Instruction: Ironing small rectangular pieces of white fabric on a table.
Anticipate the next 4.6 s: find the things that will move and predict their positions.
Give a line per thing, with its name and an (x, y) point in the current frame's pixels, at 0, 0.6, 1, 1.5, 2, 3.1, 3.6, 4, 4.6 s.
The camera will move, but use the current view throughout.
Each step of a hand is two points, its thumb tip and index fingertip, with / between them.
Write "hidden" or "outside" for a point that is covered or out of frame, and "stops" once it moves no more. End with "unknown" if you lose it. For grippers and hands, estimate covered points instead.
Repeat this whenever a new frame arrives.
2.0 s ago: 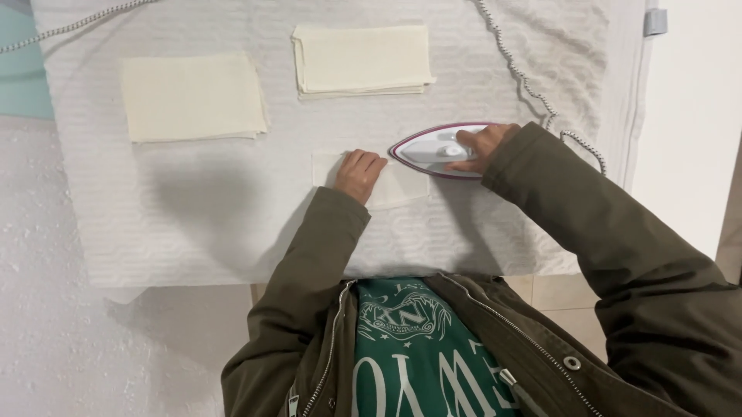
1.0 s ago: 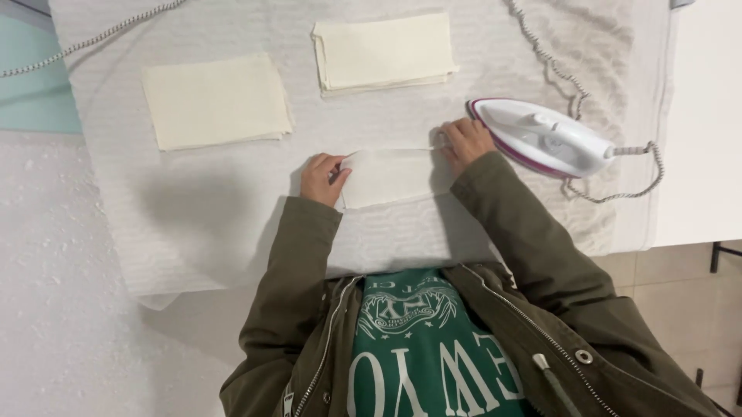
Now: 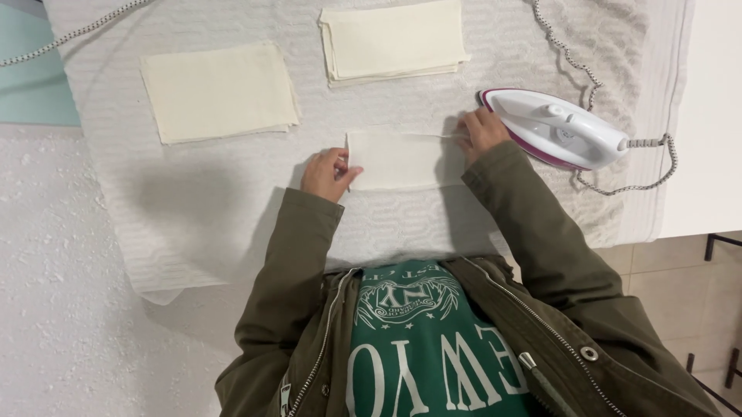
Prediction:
rectangular white fabric piece: (405, 160) (404, 164) (404, 162) (402, 165) (405, 164) (406, 171) (409, 172) (410, 172) (416, 172)
left hand: (358, 168)/(346, 157) (363, 165)/(342, 153) (357, 190)/(346, 176) (361, 156)/(342, 144) (356, 147)/(349, 132) (351, 166)/(370, 150) (348, 164)/(388, 148) stops
right hand: (456, 142)/(461, 137) (439, 190)/(438, 180) (442, 186)/(440, 180) (435, 167)/(440, 144) (422, 181)/(439, 134) (437, 167)/(427, 142) (435, 171)/(429, 144) (439, 174)/(438, 145) (537, 134)/(562, 109)

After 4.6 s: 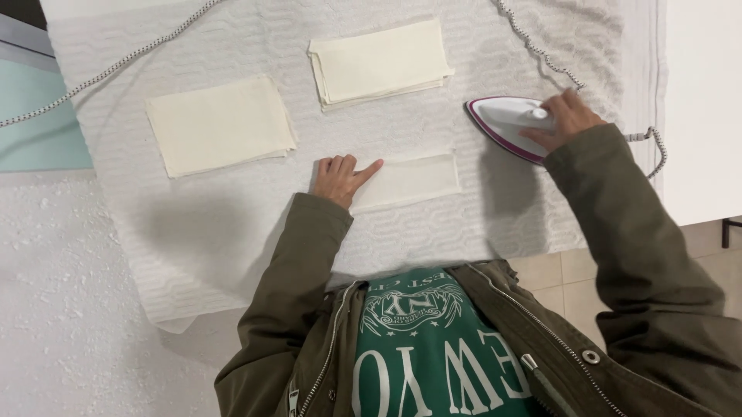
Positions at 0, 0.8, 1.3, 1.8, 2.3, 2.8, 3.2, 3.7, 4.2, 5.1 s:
white and magenta iron: (536, 129) (443, 152) (424, 150) (398, 152) (364, 152) (365, 152) (360, 149) (372, 149) (430, 144) (412, 193)
rectangular white fabric piece: (405, 182) (394, 186) (392, 186) (429, 162) stops
left hand: (338, 179)/(379, 160) (341, 186)/(368, 164) (331, 181)/(336, 168) (309, 179)/(315, 168) (246, 186)/(242, 177) (247, 184)/(242, 176) (247, 184)/(242, 175) (261, 188)/(255, 174) (335, 192)/(329, 163) (362, 194)/(346, 160)
right hand: (523, 136)/(545, 110) (434, 171)/(447, 145) (412, 170)/(429, 145) (383, 172)/(405, 149) (350, 169)/(370, 148) (350, 169)/(370, 147) (344, 164)/(365, 144) (353, 156)/(372, 134) (415, 155)/(434, 138) (416, 192)/(429, 187)

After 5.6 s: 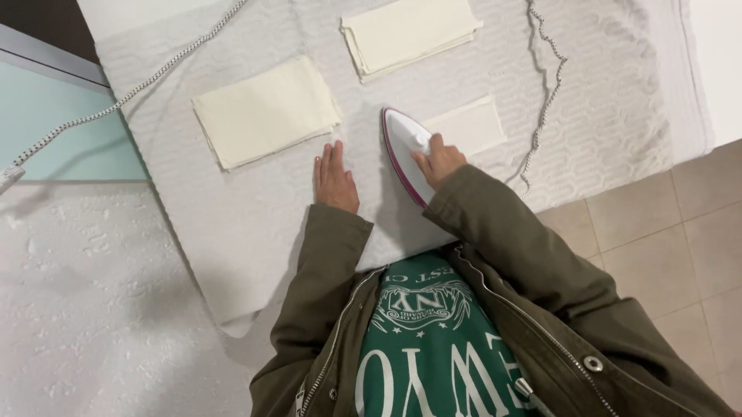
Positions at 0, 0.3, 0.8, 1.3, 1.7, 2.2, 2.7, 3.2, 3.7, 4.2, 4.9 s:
white and magenta iron: (415, 158) (400, 145) (400, 145) (399, 146) (398, 147) (398, 147) (398, 148) (398, 147) (415, 144) (483, 120) (524, 108)
left hand: (347, 171)/(338, 142) (347, 170)/(345, 147) (345, 171)/(346, 151) (345, 170)/(345, 151) (344, 171)/(345, 151) (345, 171)/(345, 151) (345, 171)/(345, 150) (345, 170)/(346, 151) (348, 170)/(349, 149) (428, 149)/(412, 117) (397, 144)/(383, 117)
right hand: (413, 154)/(431, 149) (398, 138)/(418, 134) (397, 140)/(415, 136) (396, 140)/(414, 134) (395, 141)/(414, 135) (395, 142)/(413, 136) (395, 142)/(413, 136) (394, 141)/(413, 136) (411, 139)/(432, 132) (481, 111)/(501, 113) (526, 103)/(546, 103)

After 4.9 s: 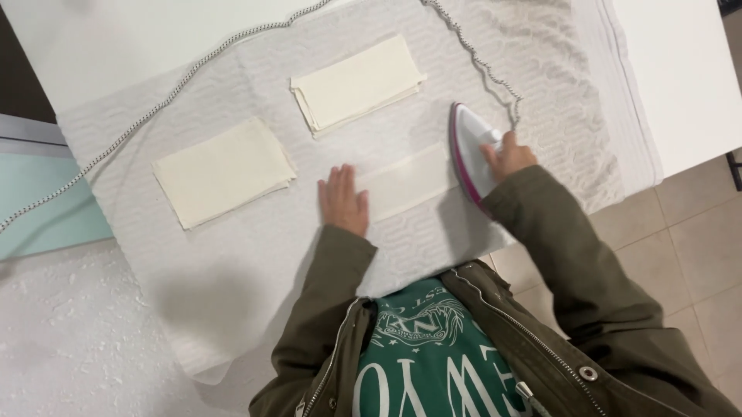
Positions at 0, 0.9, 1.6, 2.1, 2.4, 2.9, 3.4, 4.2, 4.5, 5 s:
white and magenta iron: (481, 154) (522, 134) (522, 134) (522, 134) (522, 129) (582, 129) (560, 145) (419, 164) (420, 152) (384, 173)
rectangular white fabric piece: (406, 183) (380, 162) (350, 72) stops
rectangular white fabric piece: (224, 171) (224, 171) (224, 171) (214, 158) (212, 160) (375, 157) (395, 141) (378, 182) (374, 182) (378, 174)
left hand: (366, 191)/(350, 167) (335, 162)/(322, 145) (290, 142)/(273, 141) (271, 131)/(266, 140) (261, 140)/(263, 141) (356, 147)/(350, 135) (371, 194)/(363, 164) (366, 218)/(347, 192) (367, 222)/(340, 195) (316, 220)/(321, 213)
right hand: (485, 147)/(504, 145) (433, 143)/(429, 123) (416, 103)/(423, 85) (537, 141)/(564, 115) (529, 129)/(554, 120) (587, 132)/(616, 129) (567, 152)/(587, 146) (421, 165)/(442, 154) (422, 147)/(444, 131) (389, 173)/(411, 160)

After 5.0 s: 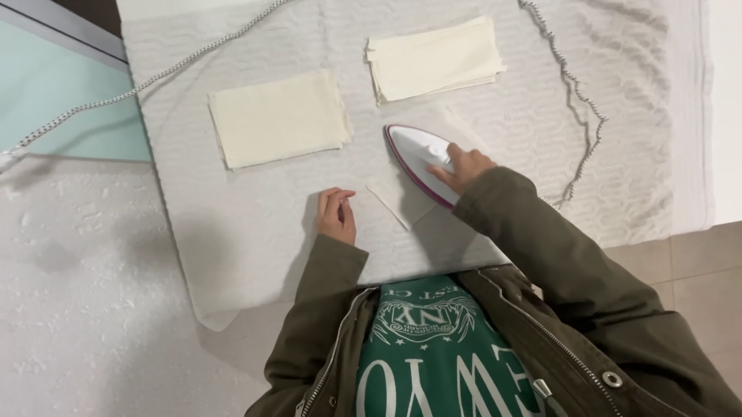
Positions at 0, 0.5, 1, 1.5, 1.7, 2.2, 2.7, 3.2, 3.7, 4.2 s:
white and magenta iron: (429, 166) (413, 193) (421, 200) (464, 143) (504, 143) (576, 126) stops
rectangular white fabric piece: (414, 186) (414, 186) (414, 186) (414, 186) (414, 186) (457, 170) (468, 182) (458, 186) stops
left hand: (344, 201)/(351, 194) (339, 194)/(333, 179) (339, 195)/(335, 181) (385, 191)/(368, 170) (383, 188)/(368, 173) (385, 181)/(379, 177) (391, 197)/(382, 176) (379, 178)/(377, 169) (378, 170)/(378, 160) (444, 172)/(449, 143)
right hand: (427, 168)/(450, 160) (409, 201)/(429, 192) (413, 207)/(434, 193) (466, 148)/(492, 145) (502, 144)/(523, 137) (431, 152)/(415, 138) (485, 170)/(480, 164) (474, 159)/(475, 152) stops

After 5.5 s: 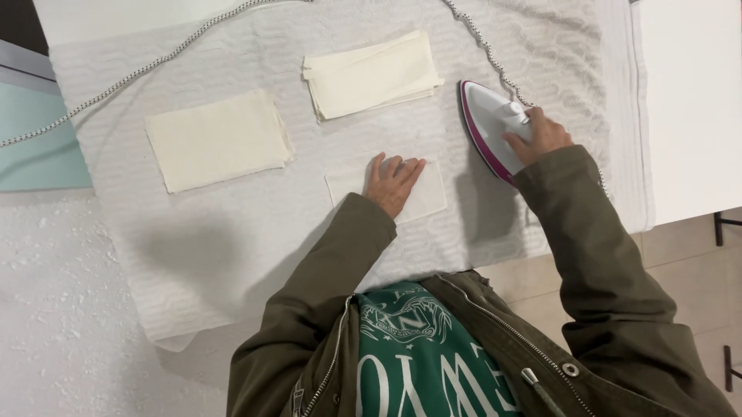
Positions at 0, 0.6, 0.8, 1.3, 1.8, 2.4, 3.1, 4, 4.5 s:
white and magenta iron: (500, 131) (493, 168) (491, 163) (478, 158) (465, 154) (439, 158) (414, 161) (387, 164) (372, 168)
left hand: (401, 182)/(421, 159) (404, 181)/(422, 161) (403, 173)/(410, 163) (397, 177)/(407, 168) (377, 176)/(383, 171) (365, 179)/(369, 174) (333, 184)/(334, 178) (325, 182)/(325, 176) (310, 188)/(308, 180)
right hand: (506, 132)/(526, 107) (490, 182)/(510, 157) (489, 177)/(507, 155) (475, 174)/(494, 153) (466, 172)/(477, 146) (440, 174)/(454, 149) (418, 175)/(434, 150) (393, 178)/(410, 152) (379, 177)/(397, 152)

